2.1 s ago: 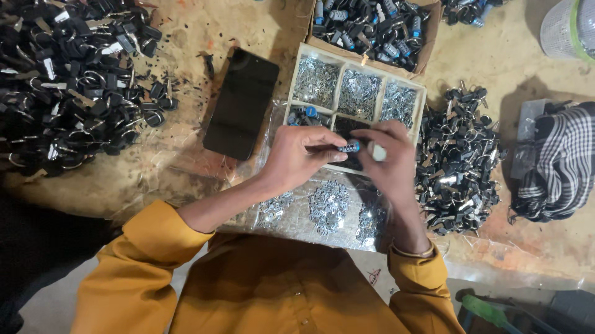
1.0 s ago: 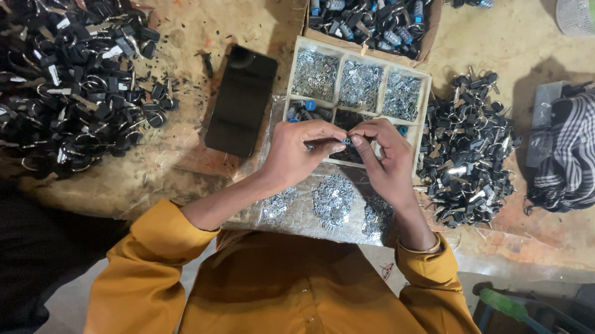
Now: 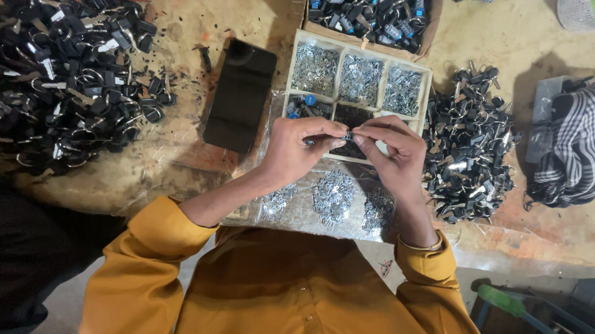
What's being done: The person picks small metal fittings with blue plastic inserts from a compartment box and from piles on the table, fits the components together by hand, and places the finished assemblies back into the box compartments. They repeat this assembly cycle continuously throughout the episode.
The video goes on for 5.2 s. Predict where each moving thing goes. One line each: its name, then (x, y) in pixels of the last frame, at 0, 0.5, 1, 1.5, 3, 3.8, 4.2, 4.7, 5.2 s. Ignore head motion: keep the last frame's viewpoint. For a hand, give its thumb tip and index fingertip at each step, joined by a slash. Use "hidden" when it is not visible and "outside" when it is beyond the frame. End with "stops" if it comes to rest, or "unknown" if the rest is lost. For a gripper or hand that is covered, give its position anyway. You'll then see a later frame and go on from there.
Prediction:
metal lock cylinder with blue cap: (348, 136) (349, 138) (350, 137) (348, 136) (308, 249) (309, 246) (312, 246) (308, 245) (303, 246)
left hand: (339, 141)/(342, 132) (337, 141)/(342, 132) (338, 142)/(341, 132) (338, 142)/(342, 132) (301, 256)/(302, 244) (304, 253)/(304, 240) (305, 255)/(305, 243) (298, 254)/(301, 247) (297, 255)/(296, 243)
right hand: (359, 140)/(359, 129) (362, 135)/(359, 123) (364, 135)/(366, 129) (376, 144)/(373, 122) (350, 257)/(364, 242) (346, 258)/(345, 253) (331, 254)/(331, 249) (316, 255)/(317, 248) (319, 257)/(322, 247)

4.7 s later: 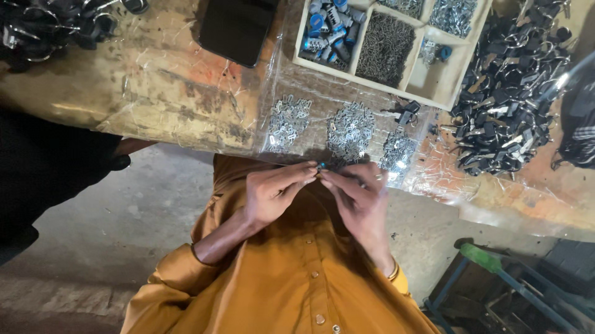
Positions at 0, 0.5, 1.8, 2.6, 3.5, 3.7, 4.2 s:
metal lock cylinder with blue cap: (320, 168) (314, 168) (336, 189) (331, 174) (336, 183) (326, 177) (325, 172)
left hand: (307, 177)/(311, 169) (306, 177)/(306, 164) (326, 198)/(330, 187) (324, 184)/(323, 171) (323, 192)/(327, 183) (315, 185)/(319, 175) (317, 182)/(316, 169)
right hand: (327, 180)/(330, 171) (329, 182)/(336, 169) (359, 189)/(371, 177) (347, 183)/(347, 174) (353, 189)/(360, 180) (365, 189)/(373, 180) (335, 183)/(341, 179)

